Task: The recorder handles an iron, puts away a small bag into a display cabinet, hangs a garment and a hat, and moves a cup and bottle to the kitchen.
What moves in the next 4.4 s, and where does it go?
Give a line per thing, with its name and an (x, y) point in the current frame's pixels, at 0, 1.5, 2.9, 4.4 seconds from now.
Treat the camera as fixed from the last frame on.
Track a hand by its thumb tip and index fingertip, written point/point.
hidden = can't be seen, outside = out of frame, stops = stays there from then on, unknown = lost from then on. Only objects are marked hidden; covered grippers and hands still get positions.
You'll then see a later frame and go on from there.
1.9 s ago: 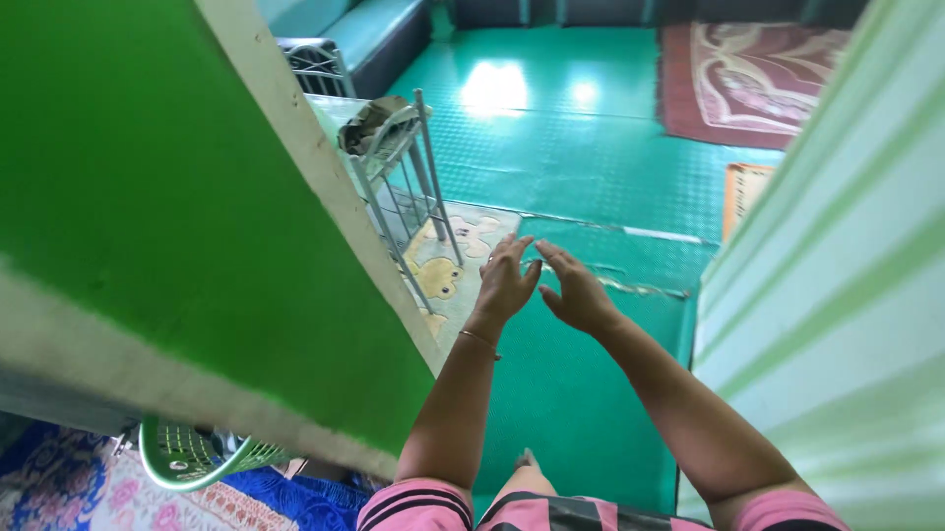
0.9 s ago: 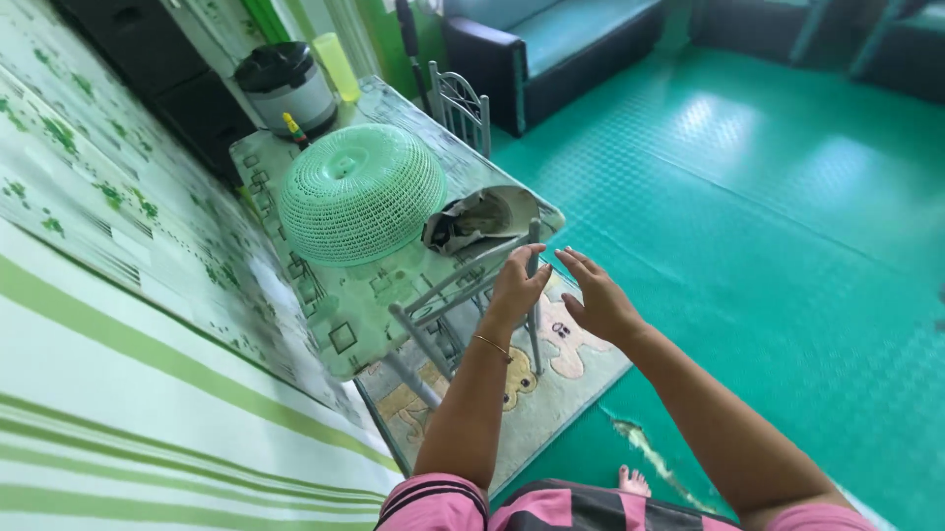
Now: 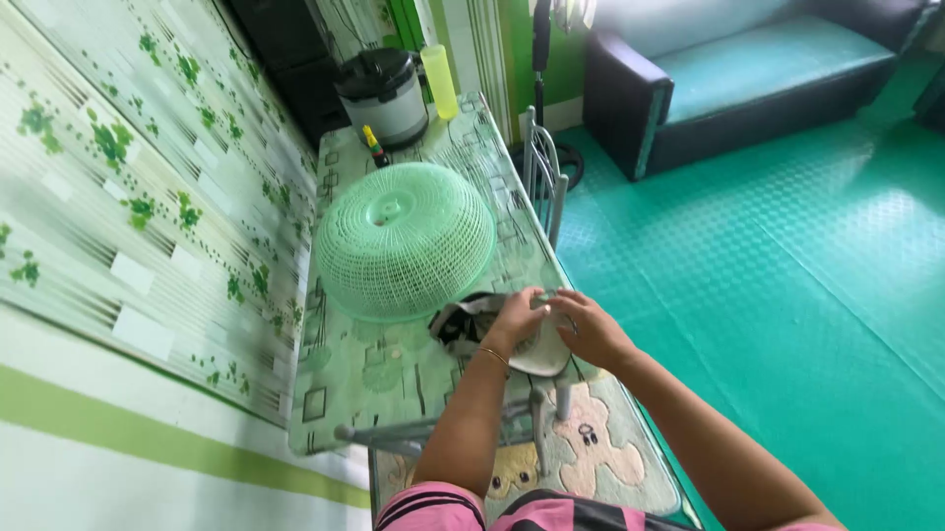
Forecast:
black baseball cap: (499, 332) (693, 117) outside outside
left hand: (547, 308)/(540, 289) (657, 151)/(664, 145) outside outside
right hand: (559, 328)/(546, 299) (748, 130)/(728, 129) outside outside

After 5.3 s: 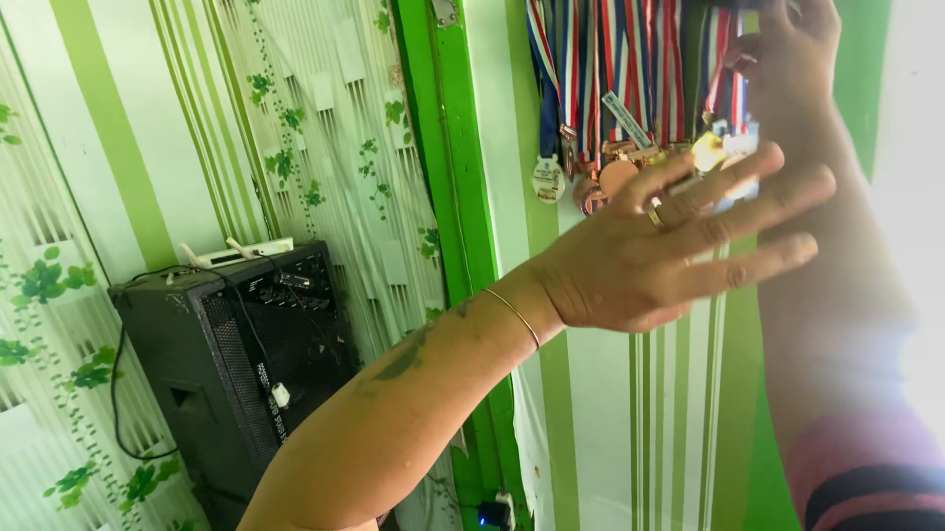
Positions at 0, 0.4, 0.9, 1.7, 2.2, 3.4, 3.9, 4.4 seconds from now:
black baseball cap: (731, 4) (711, 54) (697, 80) hidden hidden hidden hidden hidden
left hand: (706, 247)/(811, 243) (609, 243)/(668, 204) (619, 241)/(676, 191) (359, 457)/(339, 371) outside outside outside outside
right hand: outside (726, 76)/(733, 88) (672, 127)/(678, 118) (397, 433)/(404, 380) outside outside outside outside

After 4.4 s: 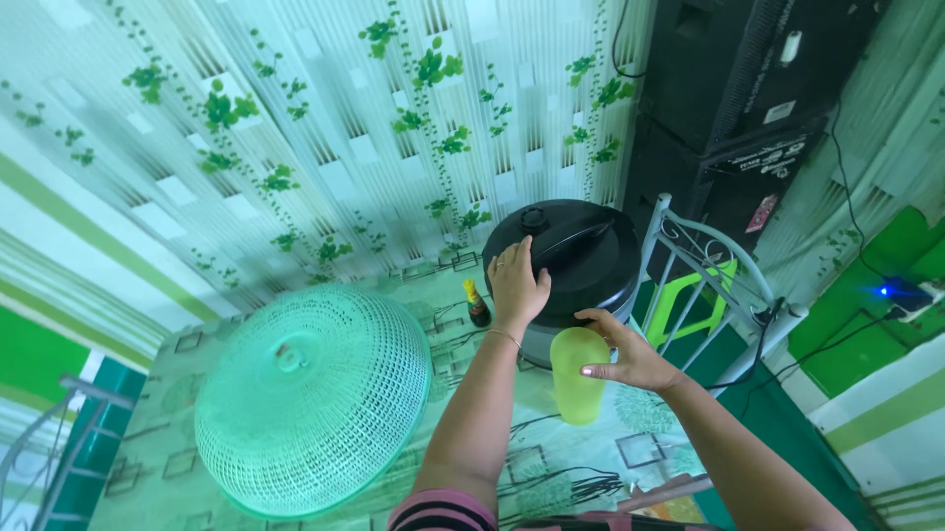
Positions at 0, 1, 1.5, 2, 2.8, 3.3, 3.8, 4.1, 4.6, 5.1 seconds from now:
tall yellow plastic cup: (579, 375) (592, 366) (592, 366) (592, 366) outside outside outside outside outside outside
small dark bottle with yellow cap: (475, 302) (480, 303) (481, 303) (498, 331) (504, 509) outside outside outside outside outside
gray rice cooker with black lid: (563, 276) (549, 246) (542, 243) (547, 231) (547, 231) (547, 231) (547, 231) (547, 231) hidden hidden
left hand: (544, 271)/(529, 236) (484, 232)/(468, 221) (490, 300)/(474, 292) (501, 319)/(495, 316) (507, 471)/(506, 472) outside outside outside outside outside
right hand: (577, 374)/(576, 315) (561, 290)/(549, 233) (551, 282)/(541, 228) (635, 380)/(603, 309) outside/(567, 489) outside outside outside outside outside

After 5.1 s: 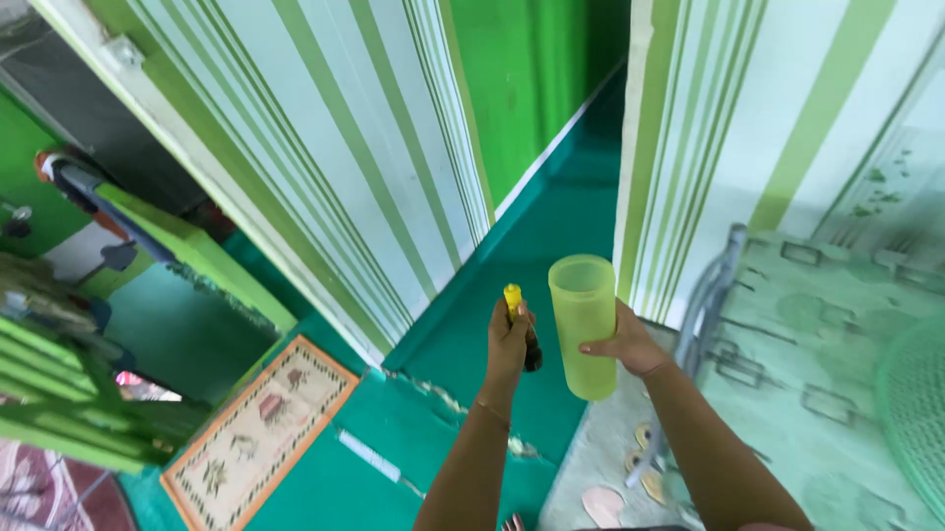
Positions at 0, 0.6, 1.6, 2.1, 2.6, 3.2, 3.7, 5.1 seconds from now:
tall yellow plastic cup: (585, 326) (528, 222) (544, 81) (588, 41) outside outside outside outside
small dark bottle with yellow cap: (521, 326) (478, 225) (513, 84) (559, 45) (598, 12) outside outside outside
left hand: (521, 305)/(525, 309) (482, 207)/(486, 210) (518, 73)/(521, 76) (565, 33)/(565, 41) (603, 4)/(602, 4) outside outside outside
right hand: (579, 345)/(579, 296) (513, 231)/(533, 204) (532, 88)/(555, 71) (577, 46)/(599, 35) (615, 2)/outside outside outside outside

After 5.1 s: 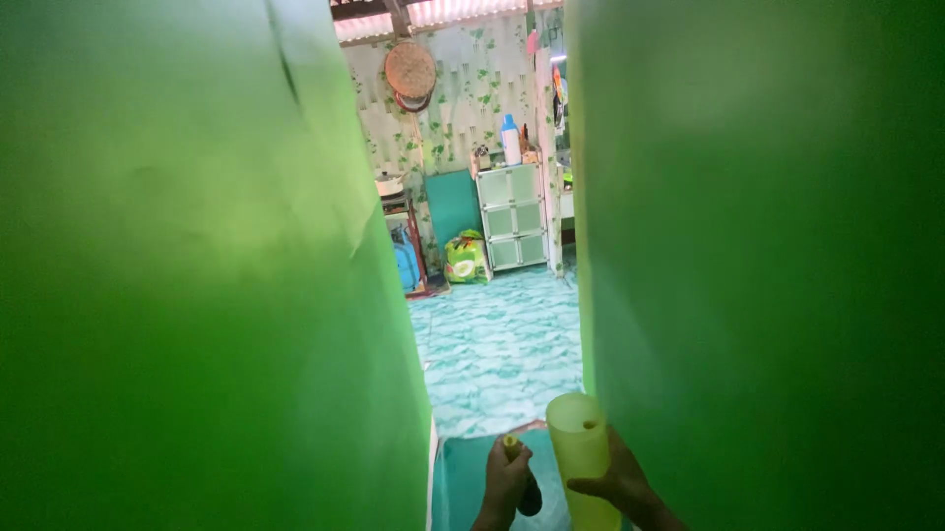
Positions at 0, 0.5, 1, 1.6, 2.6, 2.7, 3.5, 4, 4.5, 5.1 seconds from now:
tall yellow plastic cup: (583, 463) (550, 311) (548, 213) (521, 181) (524, 164) (524, 161) (522, 151) (529, 153) (559, 146) (599, 141)
small dark bottle with yellow cap: (521, 473) (520, 331) (526, 237) (512, 200) (516, 179) (517, 174) (510, 160) stops
left hand: (528, 446)/(523, 445) (523, 313)/(521, 315) (530, 222)/(527, 224) (515, 188)/(514, 188) (518, 169)/(516, 169) (518, 167)/(517, 166) (512, 154)/(510, 153) (514, 160)/(506, 155) (563, 151)/(563, 143) (608, 147)/(605, 138)
right hand: (569, 480)/(590, 425) (540, 316)/(558, 287) (541, 223)/(548, 204) (516, 190)/(524, 176) (521, 171)/(528, 161) (520, 167)/(528, 158) (519, 157)/(526, 151) (525, 159)/(535, 154) (557, 157)/(570, 151) (603, 161)/(616, 154)

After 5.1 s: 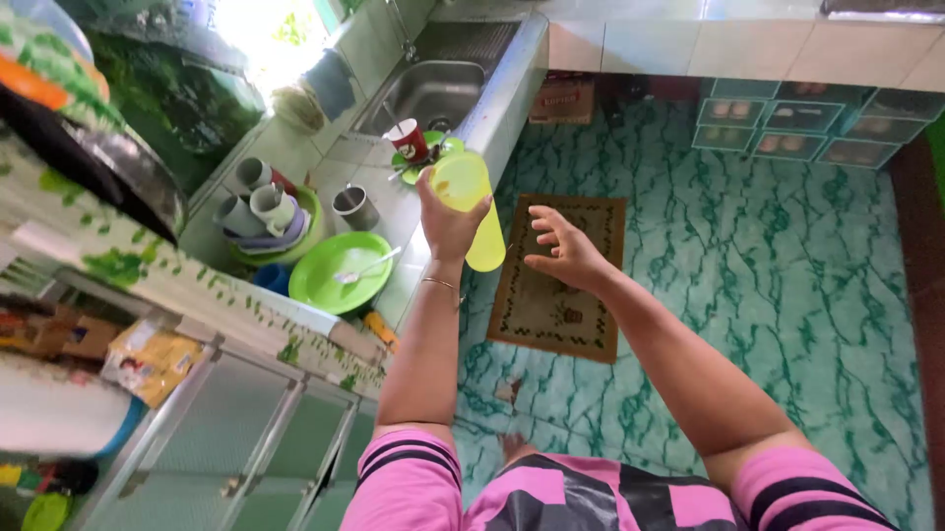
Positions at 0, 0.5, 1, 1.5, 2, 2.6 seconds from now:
tall yellow plastic cup: (470, 209) (417, 171) (388, 173) (384, 164) hidden hidden
left hand: (490, 198)/(437, 166) (434, 162)/(388, 150) (405, 162)/(362, 160) (493, 127)/(460, 91) (714, 201)/(724, 138) outside
right hand: (525, 261)/(532, 207) (489, 210)/(493, 180) (448, 178)/(450, 153) (515, 142)/(528, 92) (731, 232)/(816, 190) outside

